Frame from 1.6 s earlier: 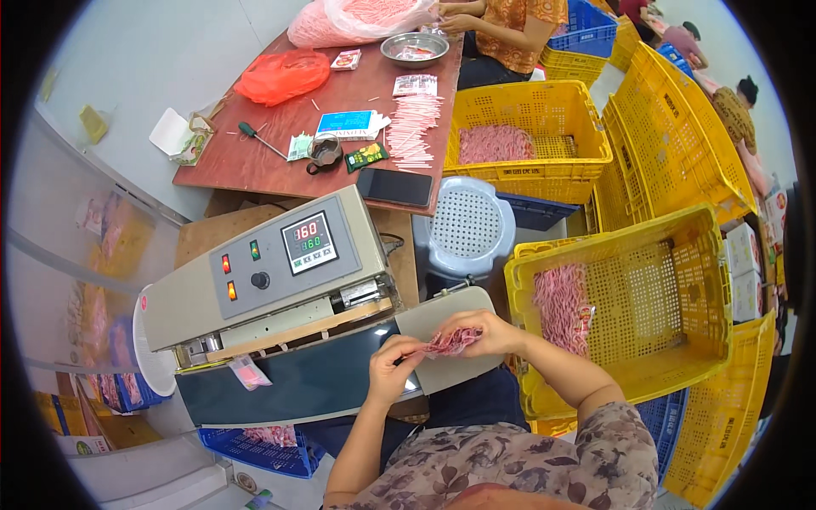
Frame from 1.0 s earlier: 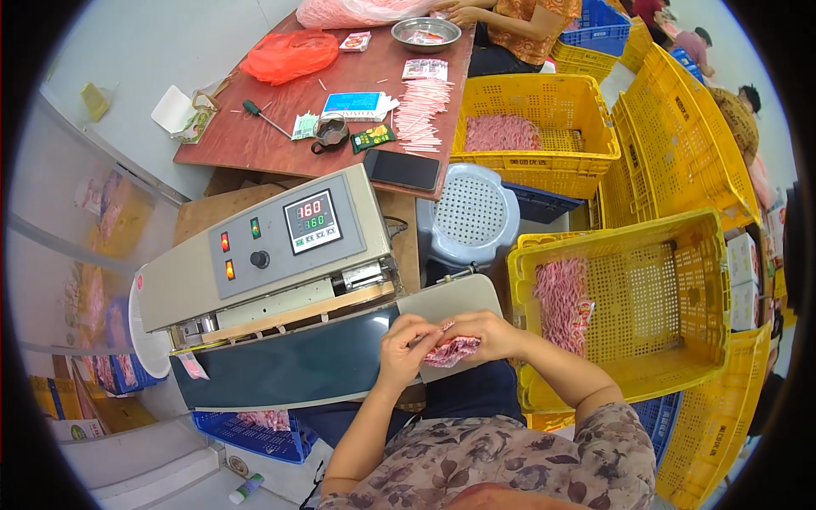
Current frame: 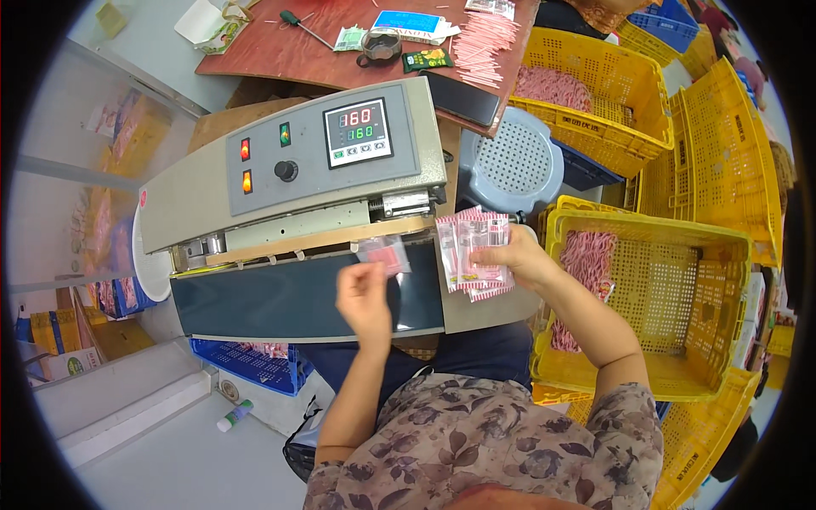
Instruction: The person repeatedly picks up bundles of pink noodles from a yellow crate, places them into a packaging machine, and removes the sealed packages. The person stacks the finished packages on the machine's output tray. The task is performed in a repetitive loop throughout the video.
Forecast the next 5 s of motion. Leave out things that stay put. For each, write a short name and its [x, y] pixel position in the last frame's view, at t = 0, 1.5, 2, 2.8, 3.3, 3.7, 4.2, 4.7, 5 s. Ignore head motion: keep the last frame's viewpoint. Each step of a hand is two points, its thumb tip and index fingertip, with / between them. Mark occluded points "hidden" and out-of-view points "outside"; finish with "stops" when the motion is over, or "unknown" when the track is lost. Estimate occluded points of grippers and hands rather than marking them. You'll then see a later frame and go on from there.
bundle of pink striped packets: [474, 252] [473, 253] [477, 246] [471, 247] [459, 247] [471, 244] hidden hidden hidden
small clear pink packet: hidden [417, 256] [317, 268] [317, 268] [317, 268] hidden hidden hidden hidden
small clear pink packet: hidden hidden [452, 242] [237, 273] [237, 273] [237, 273] [237, 273] hidden hidden
small clear pink packet: hidden hidden hidden [435, 248] [216, 291] [216, 291] [216, 291] [216, 291] hidden
small clear pink packet: hidden hidden hidden hidden [451, 245] [296, 284] stops
small clear pink packet: hidden hidden hidden hidden hidden hidden [437, 240] [440, 274] [440, 274]
left hand: [394, 266]/[384, 258] [396, 255]/[399, 255] [447, 258]/[447, 254] [419, 250]/[422, 248] [434, 251]/[435, 249] [385, 264]/[380, 260] [400, 260]/[398, 260] [292, 281]/[289, 279] [303, 288]/[300, 284]
right hand: [475, 257]/[468, 236] [468, 264]/[460, 241] [473, 266]/[468, 241] [463, 261]/[457, 237] [452, 259]/[449, 233] [466, 230]/[458, 229] [465, 243]/[456, 243] [626, 306]/[636, 302] [600, 304]/[610, 286]

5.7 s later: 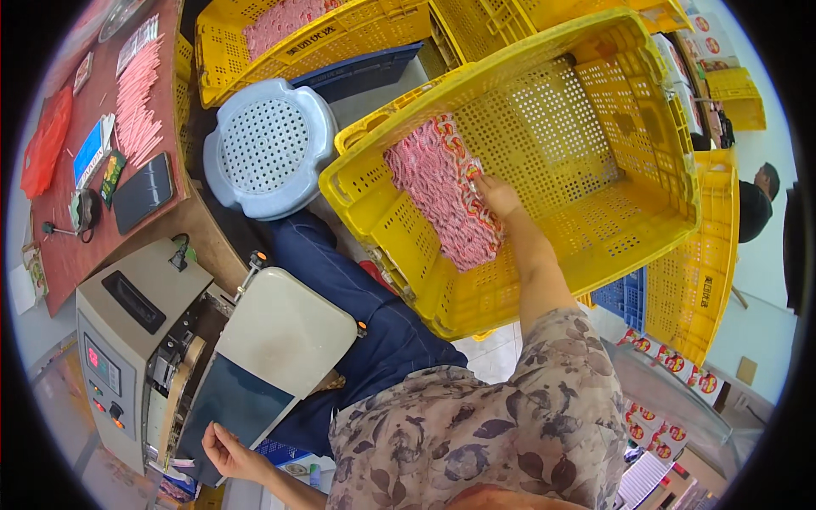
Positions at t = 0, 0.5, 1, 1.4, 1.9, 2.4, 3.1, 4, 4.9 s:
bundle of pink striped packets: hidden hidden hidden hidden hidden [487, 216] [500, 221] [215, 381] [278, 355]
left hand: [214, 428]/[213, 425] [219, 425]/[217, 421] [226, 424]/[225, 421] [235, 423]/[233, 419] [241, 418]/[239, 414] [245, 415]/[245, 412] [254, 408]/[252, 404] [258, 387]/[219, 359] [278, 368]/[254, 355]
right hand: [486, 193]/[478, 177] [504, 176]/[503, 174] [500, 208]/[506, 208] [486, 227]/[484, 196] [478, 242]/[485, 203] [485, 232]/[513, 210] [510, 217]/[500, 200] [247, 421]/[170, 336] [293, 358]/[264, 336]

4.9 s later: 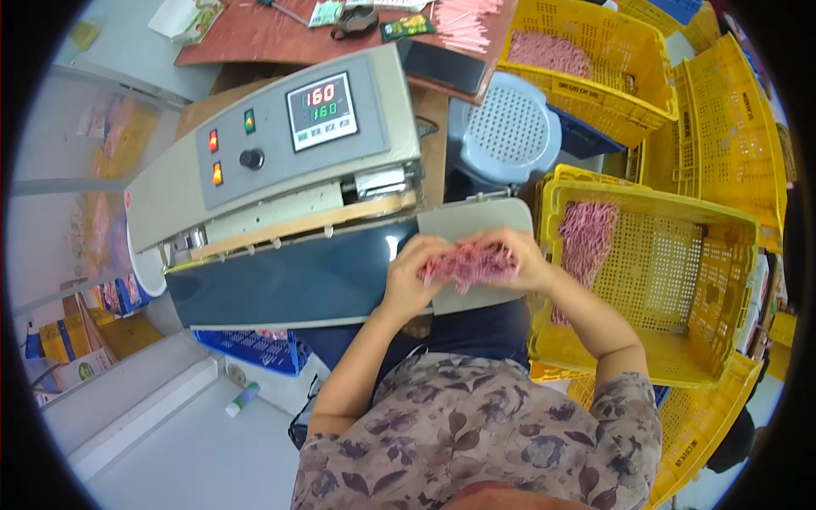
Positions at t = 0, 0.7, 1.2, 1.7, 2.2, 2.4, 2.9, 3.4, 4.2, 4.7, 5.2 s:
bundle of pink striped packets: [469, 265] [463, 227] [466, 226] [462, 227] [465, 225] [458, 226] [450, 233] [452, 234] [460, 232] stops
small clear pink packet: hidden [389, 238] [173, 284] [173, 284] [173, 284] [173, 284] hidden hidden hidden hidden hidden
small clear pink packet: hidden hidden [378, 242] [200, 271] [200, 271] [200, 271] [200, 271] hidden hidden hidden hidden
small clear pink packet: hidden hidden hidden [408, 239] [301, 256] [301, 256] [301, 256] [301, 256] hidden hidden hidden
small clear pink packet: hidden hidden hidden hidden [420, 237] [370, 243] [370, 243] [370, 243] hidden hidden hidden
left hand: [450, 276]/[449, 250] [365, 241]/[365, 240] [371, 241]/[372, 243] [385, 238]/[387, 239] [400, 241]/[401, 243] [355, 248]/[355, 247] [399, 240]/[400, 239] [367, 248]/[362, 242] [356, 250]/[357, 246] [340, 252]/[344, 246] [356, 247]/[354, 243]
right hand: [476, 277]/[479, 243] [466, 242]/[464, 205] [464, 242]/[462, 205] [458, 243]/[455, 204] [456, 239]/[453, 201] [456, 240]/[454, 205] [449, 250]/[446, 214] [453, 251]/[446, 219] [462, 241]/[450, 221] [461, 238]/[448, 217] [459, 234]/[448, 213]

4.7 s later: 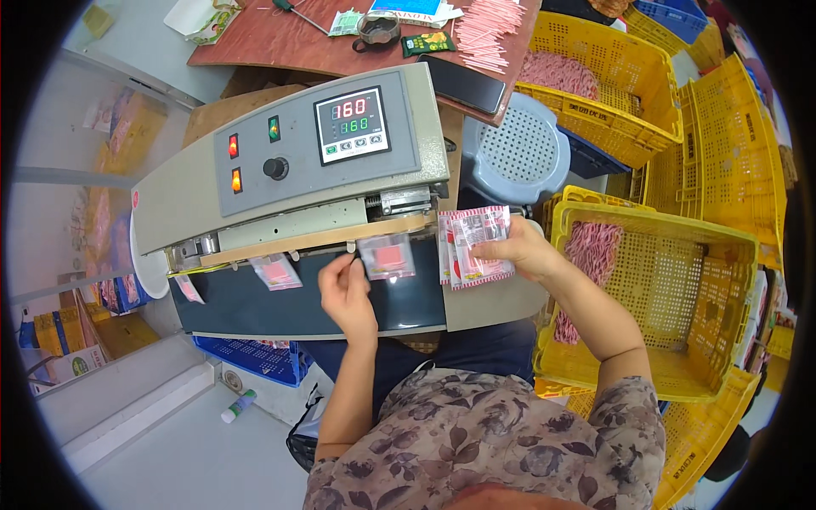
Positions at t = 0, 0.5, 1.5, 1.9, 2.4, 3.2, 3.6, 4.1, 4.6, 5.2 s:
bundle of pink striped packets: hidden hidden hidden hidden hidden hidden [607, 240] [613, 251] [618, 289] [510, 272]
small clear pink packet: hidden [394, 256] [221, 282] [221, 282] hidden hidden hidden hidden hidden hidden
small red printed packet: hidden [447, 255] [284, 271] [284, 271] [284, 271] hidden hidden hidden hidden hidden
small clear pink packet: hidden hidden hidden [434, 252] [313, 278] [313, 278] hidden hidden hidden hidden
left hand: [353, 264]/[356, 258] [368, 260]/[367, 256] [379, 258]/[378, 256] [420, 253]/[421, 253] [442, 253]/[442, 251] [305, 284]/[307, 285] [365, 278]/[364, 278] [385, 294]/[384, 293] [608, 298]/[617, 228] [500, 287]/[479, 240]
right hand: [477, 253]/[463, 232] [474, 250]/[462, 228] [465, 239]/[459, 223] [460, 229]/[457, 220] [459, 228]/[457, 226] [596, 255]/[617, 254] [598, 242]/[617, 239] [625, 246]/[628, 248] [621, 259]/[622, 255] [506, 304]/[528, 212]

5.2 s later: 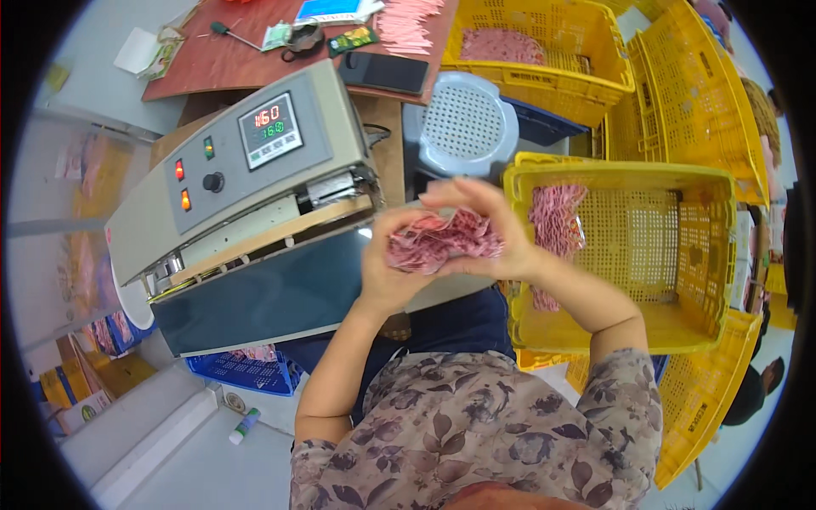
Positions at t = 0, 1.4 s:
bundle of pink striped packets: [444, 240] [416, 220]
left hand: [441, 257]/[410, 214] [372, 232]/[377, 235]
right hand: [445, 272]/[449, 177] [415, 238]/[413, 195]

